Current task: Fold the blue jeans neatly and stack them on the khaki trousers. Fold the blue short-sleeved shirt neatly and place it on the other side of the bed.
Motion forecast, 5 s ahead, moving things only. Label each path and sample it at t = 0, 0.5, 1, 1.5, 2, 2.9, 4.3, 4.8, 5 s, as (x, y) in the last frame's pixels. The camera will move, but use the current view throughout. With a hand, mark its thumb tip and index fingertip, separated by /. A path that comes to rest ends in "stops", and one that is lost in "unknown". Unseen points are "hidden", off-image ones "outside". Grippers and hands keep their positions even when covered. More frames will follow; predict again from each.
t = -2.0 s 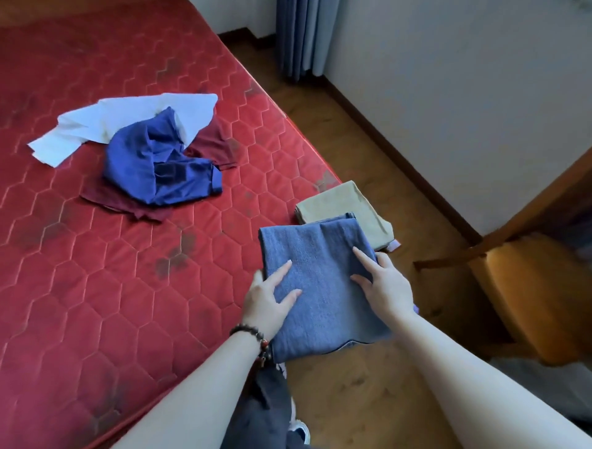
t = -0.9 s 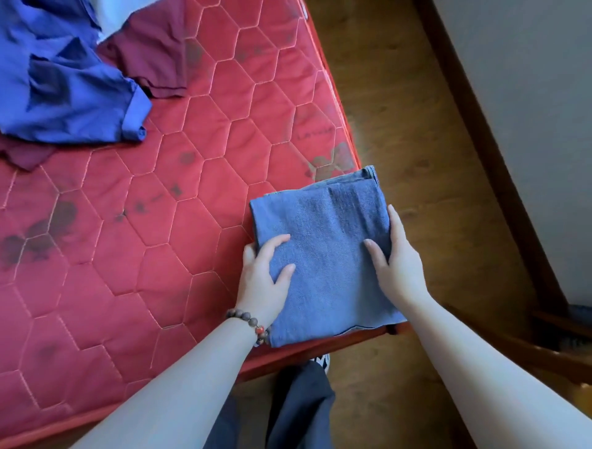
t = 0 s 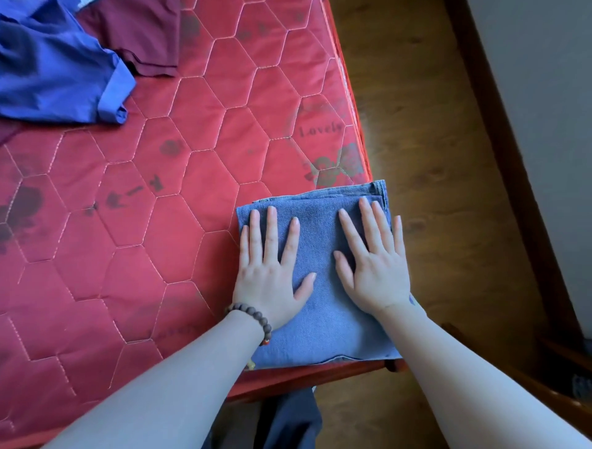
blue short-sleeved shirt: (51, 69) (51, 69) (51, 69) (51, 69) (51, 69) (51, 69) outside hidden hidden
left hand: (309, 272)/(289, 220) (292, 280)/(278, 229) (301, 317)/(295, 265) (304, 313)/(293, 265) outside outside outside unknown
right hand: (338, 247)/(345, 208) (335, 260)/(347, 217) (347, 300)/(345, 262) (349, 302)/(346, 262) (142, 312)/(166, 194) outside outside unknown

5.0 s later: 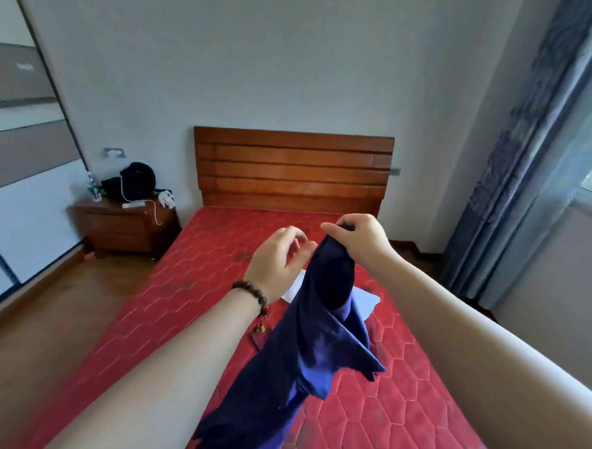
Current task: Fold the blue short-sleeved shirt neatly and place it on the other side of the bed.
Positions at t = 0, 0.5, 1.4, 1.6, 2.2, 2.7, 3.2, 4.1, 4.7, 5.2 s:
blue short-sleeved shirt: (301, 347) (315, 314) (306, 275) (312, 273) (333, 273) (316, 277) (337, 278) (362, 273) (338, 295) (376, 292)
left hand: (313, 243)/(307, 244) (314, 189)/(307, 201) (268, 110)/(247, 145) (259, 131)/(242, 149) (308, 131)/(300, 153) (342, 168)/(346, 149) (316, 187)/(321, 160) (330, 238)/(331, 239) (307, 201)/(305, 211) (316, 248)/(312, 253)
right hand: (320, 222)/(333, 237) (322, 213)/(319, 207) (379, 171)/(365, 164) (379, 142)/(371, 136) (365, 147)/(385, 155) (370, 146)/(352, 129) (374, 139)/(372, 132) (392, 139)/(383, 129) (433, 186)/(460, 182) (411, 148)/(410, 143)

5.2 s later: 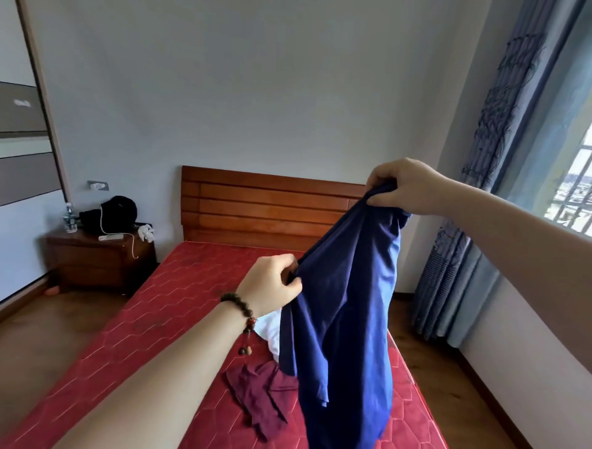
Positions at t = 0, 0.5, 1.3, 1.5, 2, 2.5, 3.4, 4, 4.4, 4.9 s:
blue short-sleeved shirt: (347, 319) (353, 312) (368, 307) (343, 303) (248, 340) (139, 424) outside outside outside outside
left hand: (296, 277)/(292, 281) (335, 317)/(326, 318) (287, 259)/(262, 270) (266, 236)/(249, 230) (133, 293)/(121, 290) outside outside (75, 421)/(73, 427) (121, 416)/(115, 410) (144, 396)/(135, 398)
right hand: (368, 200)/(367, 197) (399, 188)/(394, 185) (451, 195)/(451, 192) (439, 195)/(436, 191) (332, 251)/(328, 243) (180, 363)/(182, 355) (151, 419)/(149, 414) (191, 377)/(192, 375) (198, 389)/(205, 378) (209, 378)/(215, 369)

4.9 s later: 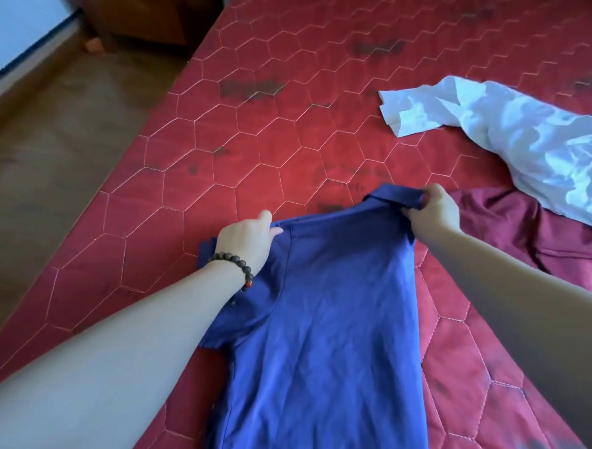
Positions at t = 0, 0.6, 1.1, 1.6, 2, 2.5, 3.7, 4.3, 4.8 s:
blue short-sleeved shirt: (326, 319) (326, 348) (326, 348) (326, 348) (326, 348) (326, 348) (326, 348) (341, 385) (331, 415)
left hand: (279, 223)/(260, 223) (340, 272)/(332, 240) (326, 343)/(326, 302) outside/(309, 400) outside outside (293, 408)/(285, 353) (279, 429)/(272, 363) (276, 430)/(266, 379)
right hand: (402, 209)/(412, 192) (348, 255)/(348, 228) (341, 342)/(347, 307) outside/(346, 404) outside outside (323, 339)/(331, 297) (228, 266)/(231, 258) (359, 306)/(335, 294)

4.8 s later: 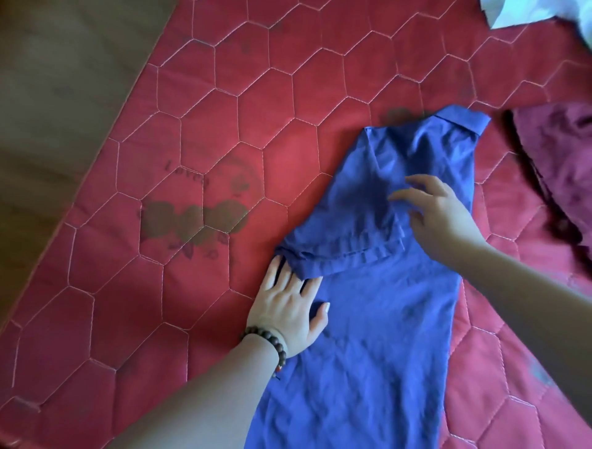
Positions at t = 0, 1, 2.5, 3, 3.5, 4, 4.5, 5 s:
blue short-sleeved shirt: (370, 301) (363, 287) (353, 282) (353, 282) (353, 282) (353, 282) (353, 282) (341, 302)
left hand: (320, 306)/(311, 267) (305, 277)/(322, 253) (340, 271)/(342, 224) (344, 268)/(343, 222) (325, 387)/(333, 339) outside/(301, 427) outside/(231, 429) unknown
right hand: (415, 213)/(391, 200) (364, 167)/(373, 171) (417, 157)/(437, 126) (369, 288)/(389, 253) (344, 390)/(358, 350) outside/(323, 426) outside outside

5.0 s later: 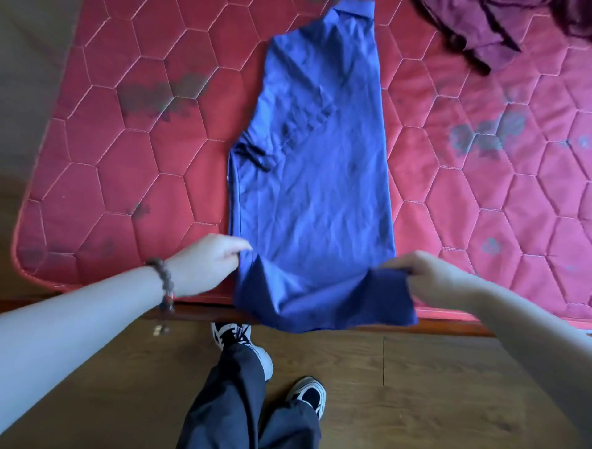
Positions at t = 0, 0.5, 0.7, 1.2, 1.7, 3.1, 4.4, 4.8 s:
blue short-sleeved shirt: (314, 185) (319, 191) (322, 191) (325, 166) (311, 161) (302, 92) stops
right hand: (411, 276)/(369, 274) (371, 233)/(367, 239) (378, 197)/(375, 201) (401, 109)/(397, 103) (364, 86)/(367, 91) (319, 65)/(322, 40) (318, 175)/(328, 147) (365, 151)/(394, 131)

